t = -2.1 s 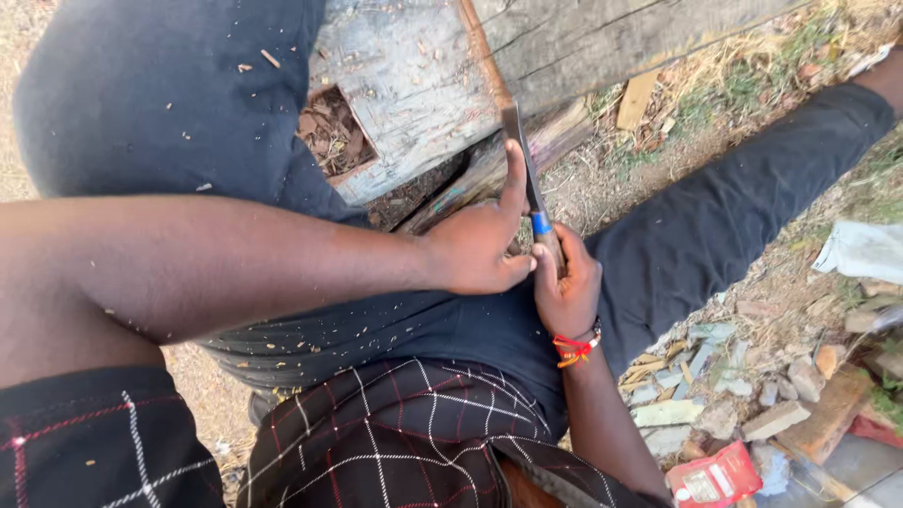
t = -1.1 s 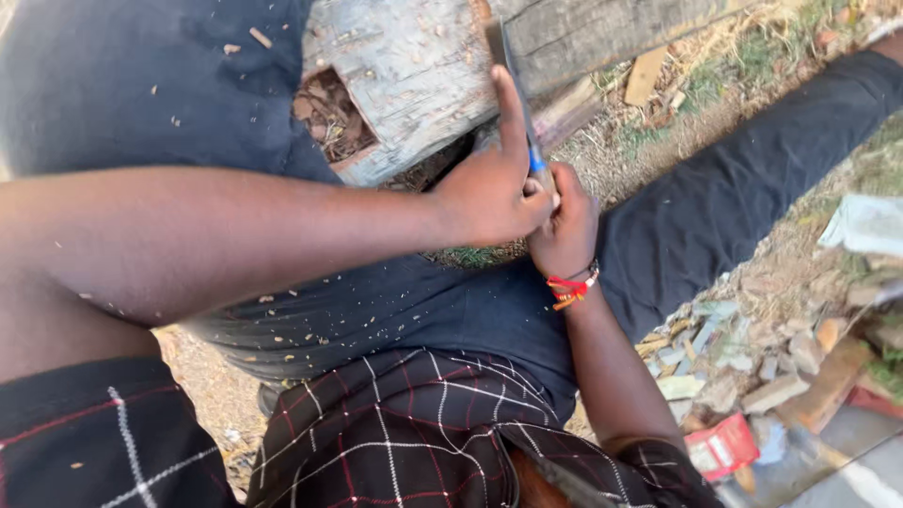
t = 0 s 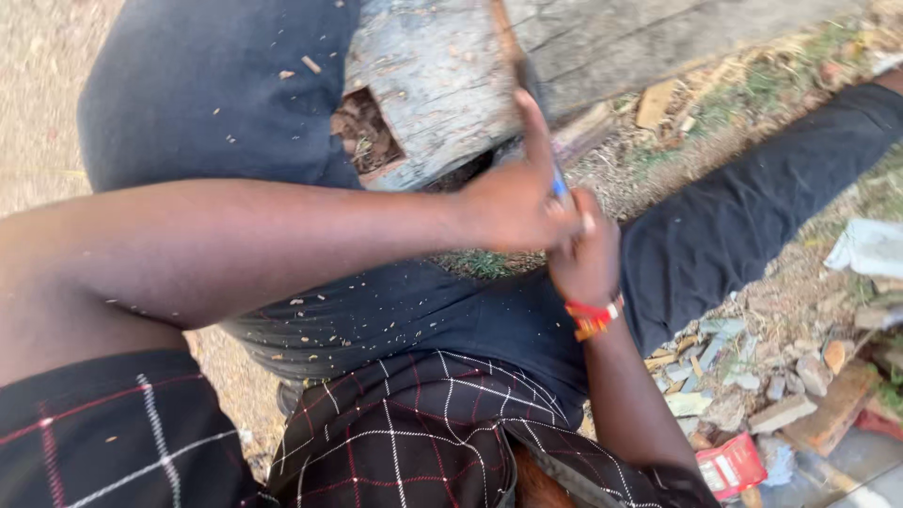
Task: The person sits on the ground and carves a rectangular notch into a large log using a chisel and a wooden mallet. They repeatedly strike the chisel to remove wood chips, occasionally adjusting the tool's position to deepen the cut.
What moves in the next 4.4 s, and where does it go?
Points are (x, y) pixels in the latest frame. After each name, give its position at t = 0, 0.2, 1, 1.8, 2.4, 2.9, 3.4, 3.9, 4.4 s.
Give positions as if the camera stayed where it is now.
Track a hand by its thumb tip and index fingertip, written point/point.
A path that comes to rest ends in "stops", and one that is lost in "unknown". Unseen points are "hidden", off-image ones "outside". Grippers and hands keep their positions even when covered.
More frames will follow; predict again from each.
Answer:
wood chisel with blue-banded handle: (552, 162) (539, 146) (538, 128) (554, 176) (551, 164) (551, 191) (546, 163) (542, 142) (549, 159)
left hand: (579, 224)/(507, 103) (566, 205)/(499, 82) (570, 185)/(498, 64) (561, 237)/(517, 114) (550, 222)/(513, 102) (559, 237)/(519, 109) (554, 223)/(508, 97) (554, 215)/(514, 107) (552, 226)/(520, 122)
right hand: (550, 208)/(551, 201) (548, 202)/(551, 188) (545, 197)/(556, 166) (559, 226)/(565, 181) (551, 223)/(560, 168) (552, 236)/(560, 181) (545, 220)/(554, 163) (543, 212)/(555, 157) (545, 228)/(557, 172)

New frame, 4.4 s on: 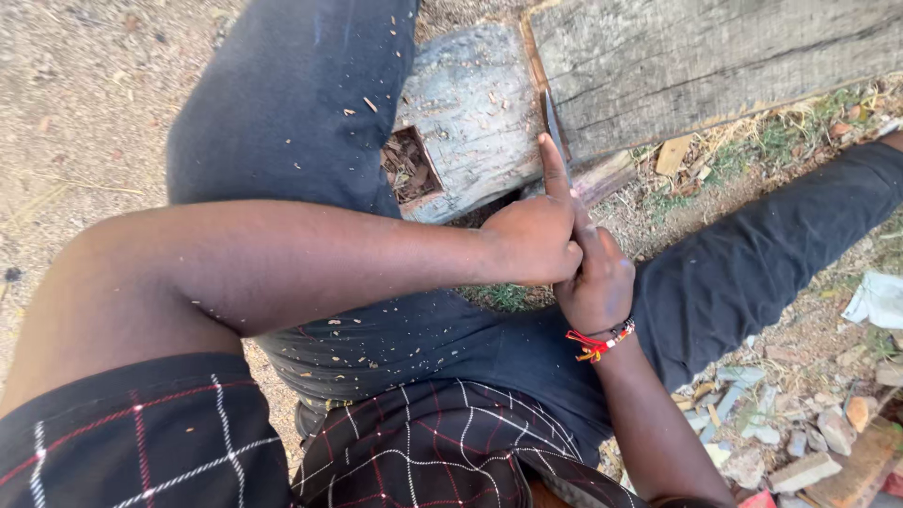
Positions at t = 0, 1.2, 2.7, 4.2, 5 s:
wood chisel with blue-banded handle: (567, 183) (571, 207) (562, 234) (559, 239) (669, 240)
left hand: (569, 245)/(541, 149) (565, 277)/(544, 174) (552, 303)/(541, 201) (530, 302)/(541, 204) (599, 273)/(698, 219)
right hand: (562, 248)/(574, 196) (566, 260)/(578, 210) (560, 278)/(571, 236) (558, 276)/(571, 238) (642, 293)/(667, 247)

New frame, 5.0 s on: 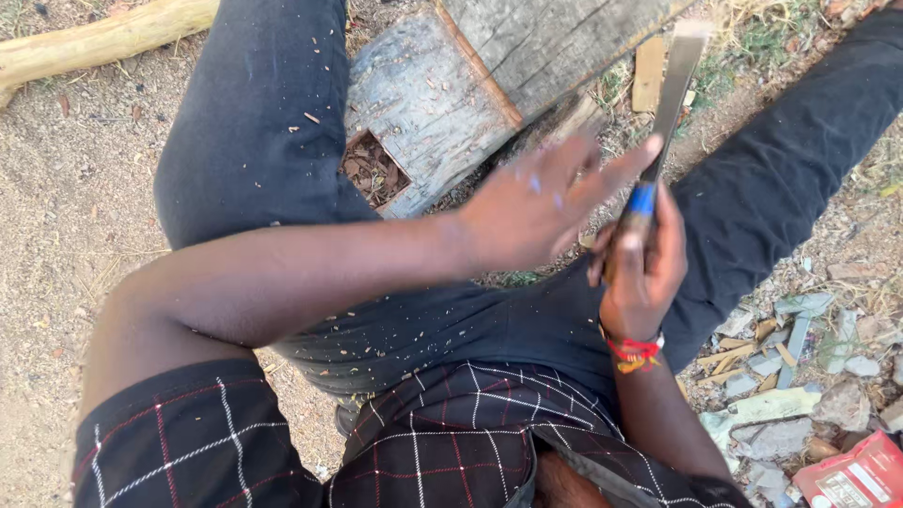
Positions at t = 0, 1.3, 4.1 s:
wood chisel with blue-banded handle: (650, 169) (658, 97) (626, 76)
left hand: (587, 222)/(647, 140) (570, 120)/(573, 88) (554, 104)/(577, 84)
right hand: (632, 230)/(656, 176) (793, 71)/(765, 37) unknown

